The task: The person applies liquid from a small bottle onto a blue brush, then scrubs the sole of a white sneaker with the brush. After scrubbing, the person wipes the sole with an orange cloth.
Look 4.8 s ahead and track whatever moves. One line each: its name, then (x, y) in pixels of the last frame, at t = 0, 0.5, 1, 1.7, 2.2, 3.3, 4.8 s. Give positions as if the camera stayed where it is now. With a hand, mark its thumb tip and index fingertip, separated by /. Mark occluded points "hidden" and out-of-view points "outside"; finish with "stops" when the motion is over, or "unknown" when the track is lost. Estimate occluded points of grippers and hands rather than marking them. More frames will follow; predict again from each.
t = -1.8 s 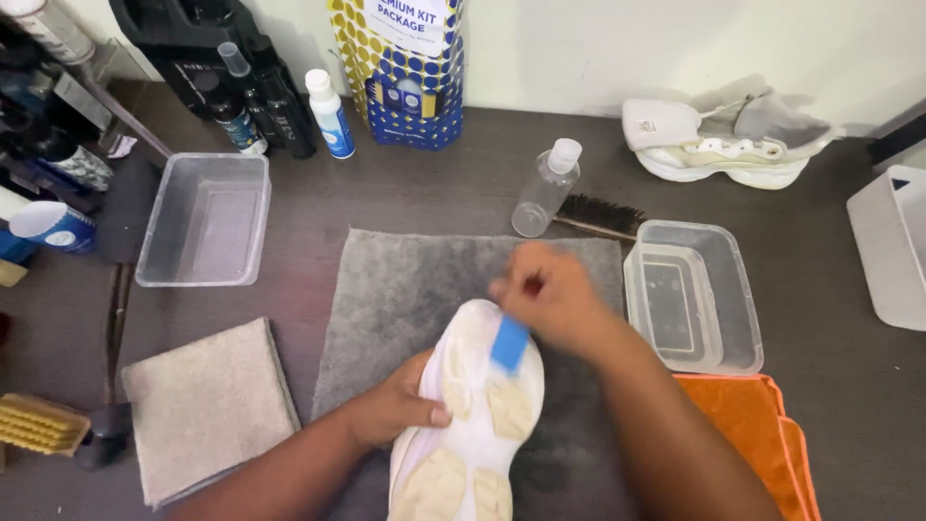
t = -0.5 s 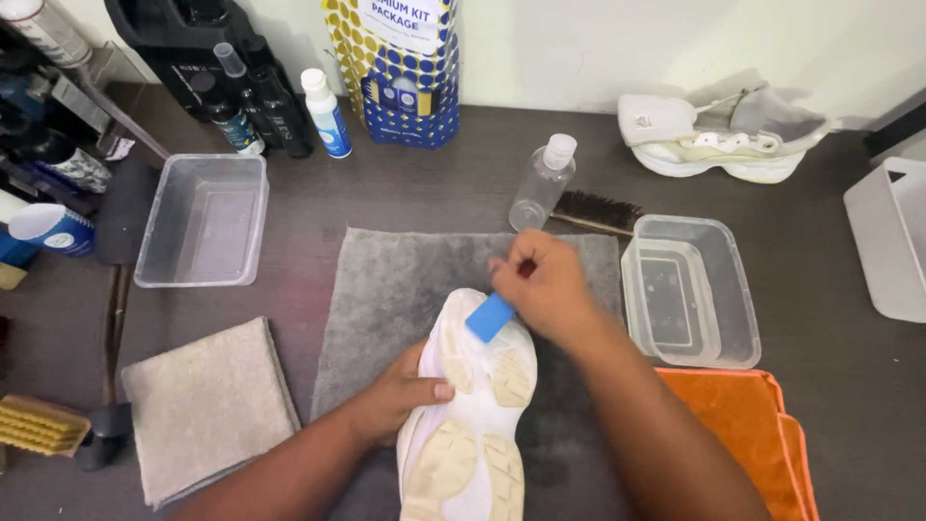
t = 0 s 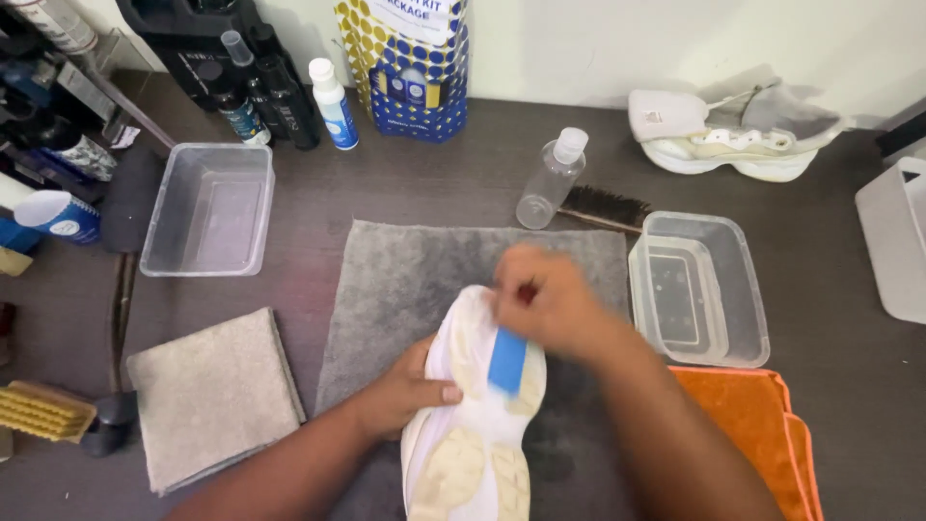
white sneaker: (472, 412) (468, 424) (472, 417) (474, 407) (461, 384) (453, 388) (443, 391)
blue brush: (511, 349) (492, 370) (506, 304) (500, 320) (522, 322) (494, 322) (509, 338)
left hand: (461, 396)/(483, 342) (466, 395)/(489, 336) (465, 400)/(489, 346) (464, 394)/(483, 340) (444, 359)/(453, 317) (419, 335)/(453, 309) (421, 330)/(454, 329)
right hand: (489, 300)/(521, 314) (470, 304)/(496, 323) (504, 255)/(527, 276) (498, 263)/(520, 285) (512, 269)/(533, 285) (486, 284)/(478, 275) (507, 290)/(505, 303)

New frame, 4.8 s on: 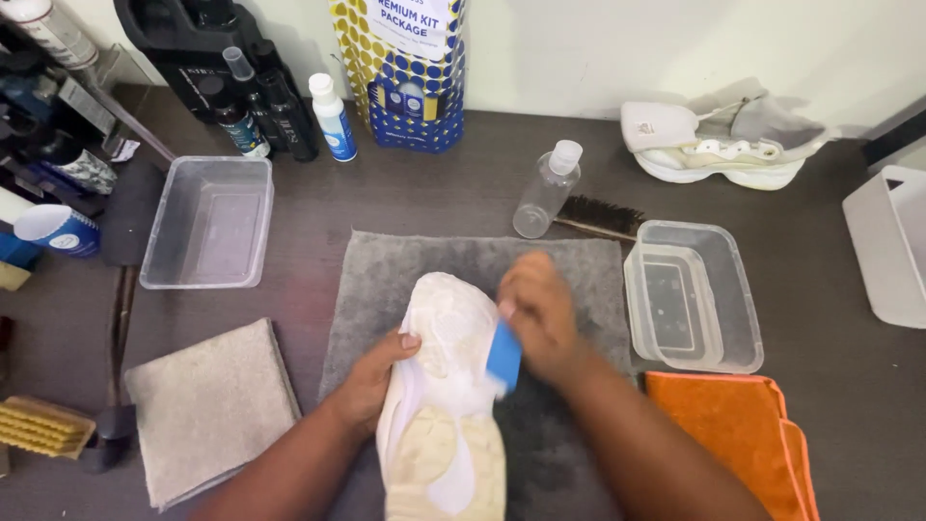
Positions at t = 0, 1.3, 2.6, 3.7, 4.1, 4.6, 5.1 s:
white sneaker: (441, 401) (439, 410) (435, 410) (445, 414) (442, 415) (447, 419) (448, 420)
blue brush: (506, 347) (515, 305) (490, 396) (521, 317) (504, 359) (518, 307) (505, 340)
left hand: (419, 340)/(452, 339) (421, 354)/(454, 330) (424, 354)/(451, 312) (428, 362)/(453, 311) (430, 363)/(460, 319) (435, 367)/(461, 321) (437, 370)/(464, 319)
right hand: (504, 300)/(502, 312) (523, 277)/(522, 287) (477, 347)/(493, 355) (532, 282)/(531, 298) (503, 312)/(506, 323) (522, 269)/(538, 288) (496, 290)/(507, 305)

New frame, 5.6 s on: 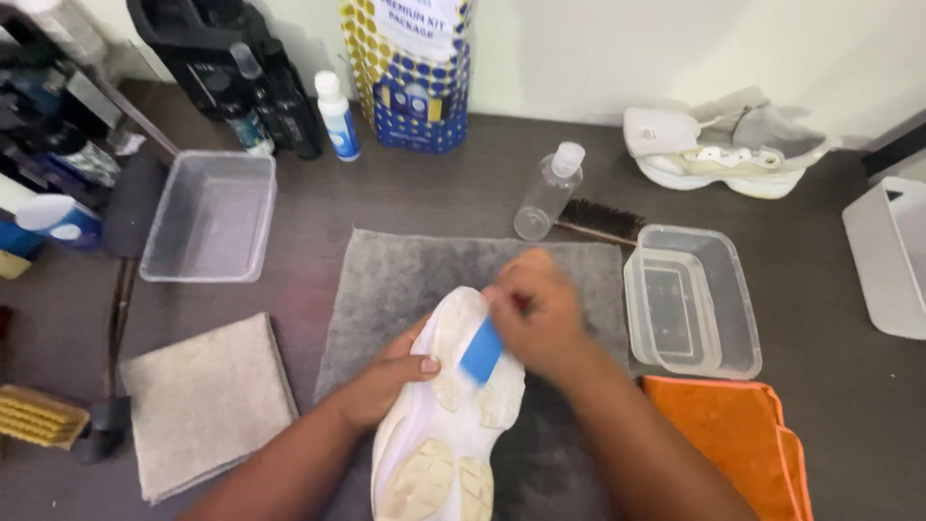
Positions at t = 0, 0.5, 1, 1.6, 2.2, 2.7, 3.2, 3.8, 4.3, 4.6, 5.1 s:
white sneaker: (443, 418) (449, 422) (447, 422) (444, 425) (433, 434) (442, 431) (449, 432) stops
blue brush: (488, 344) (502, 314) (486, 374) (481, 387) (466, 402) (474, 352) (487, 314) (494, 308) (483, 329) (489, 334) (517, 322)
right hand: (488, 290)/(497, 304) (511, 269)/(527, 290) (469, 321)/(496, 330) (453, 330)/(493, 343) (435, 344)/(477, 356) (472, 292)/(490, 317) (492, 267)/(507, 292) (497, 262)/(511, 288) (485, 276)/(500, 301) (485, 281)/(498, 305) (522, 273)/(546, 298)

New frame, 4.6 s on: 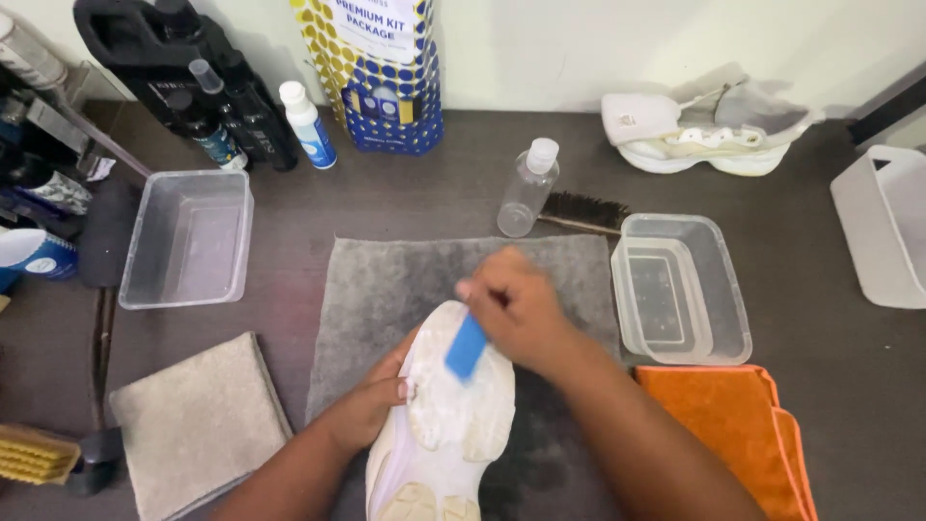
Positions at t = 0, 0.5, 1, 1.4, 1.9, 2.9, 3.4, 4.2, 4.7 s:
white sneaker: (438, 440) (439, 437) (434, 435) (436, 439) (434, 435) (446, 427) (441, 420) (436, 413) (432, 410)
blue brush: (470, 340) (498, 326) (499, 418) (495, 419) (487, 418) (514, 413) (525, 348) (520, 358) (493, 407)
left hand: (417, 388)/(449, 323) (409, 384)/(446, 322) (405, 382)/(442, 322) (409, 382)/(442, 320) (409, 377)/(439, 316) (426, 416)/(476, 382) (413, 396)/(456, 398) (407, 390)/(438, 399) (408, 377)/(431, 397)
right hand: (462, 287)/(478, 309) (500, 276)/(526, 299) (490, 353)/(525, 375) (487, 354)/(505, 371) (490, 349)/(509, 372) (503, 340)/(535, 364) (525, 306)/(544, 330) (523, 301)/(541, 322) (489, 339)/(521, 361)

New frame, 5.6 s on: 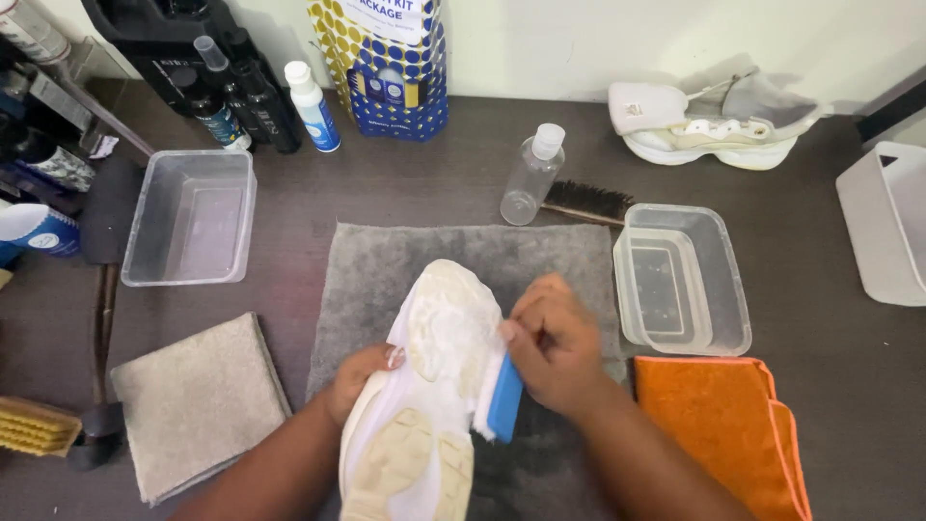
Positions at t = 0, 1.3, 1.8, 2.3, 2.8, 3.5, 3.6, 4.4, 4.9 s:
white sneaker: (421, 401) (429, 420) (426, 420) (433, 421) (426, 424) (433, 436) (427, 436) (437, 426) (440, 433)
blue brush: (506, 391) (515, 369) (520, 356) (523, 299) (520, 342) (523, 305) (506, 363) (515, 318) (505, 349)
left hand: (398, 363)/(439, 377) (406, 390)/(445, 396) (396, 394)/(406, 397) (410, 389)/(446, 392) (402, 395)/(441, 391) (405, 424)/(414, 403) (396, 430)/(409, 403) (411, 407)/(423, 388) (433, 395)/(469, 401)
right hand: (505, 323)/(530, 347) (512, 306)/(532, 332) (523, 296)/(541, 323) (535, 257)/(557, 287) (514, 287)/(524, 312) (531, 259)/(550, 286) (500, 297)/(523, 323) (516, 273)/(540, 295) (496, 299)/(516, 315)

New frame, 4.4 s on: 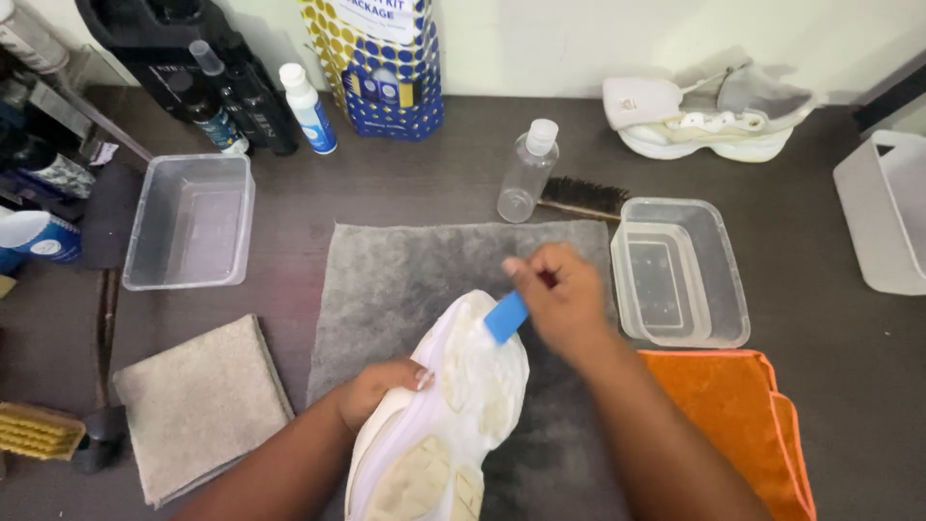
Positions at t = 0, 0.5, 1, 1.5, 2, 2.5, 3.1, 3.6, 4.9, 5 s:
white sneaker: (437, 421) (439, 427) (429, 429) (438, 423) (436, 425) (433, 430) (436, 425) (445, 418) (432, 402) (435, 403)
blue brush: (511, 311) (501, 342) (474, 385) (501, 327) (495, 350) (472, 405) (482, 398) (511, 298) (487, 371) (501, 352)
left hand: (410, 403)/(422, 384) (431, 390)/(468, 395) (435, 389)/(468, 396) (442, 390)/(480, 382) (441, 387)/(479, 382) (450, 390)/(482, 385) (449, 390)/(484, 381) (432, 391)/(477, 375) (416, 368)/(458, 361) (419, 365)/(453, 376)
right hand: (511, 266)/(536, 287) (491, 292)/(512, 308) (452, 319)/(495, 344) (506, 268)/(526, 295) (488, 288)/(511, 309) (442, 340)/(493, 360) (448, 335)/(491, 355) (520, 249)/(543, 280) (480, 304)/(500, 328) (496, 293)/(520, 317)

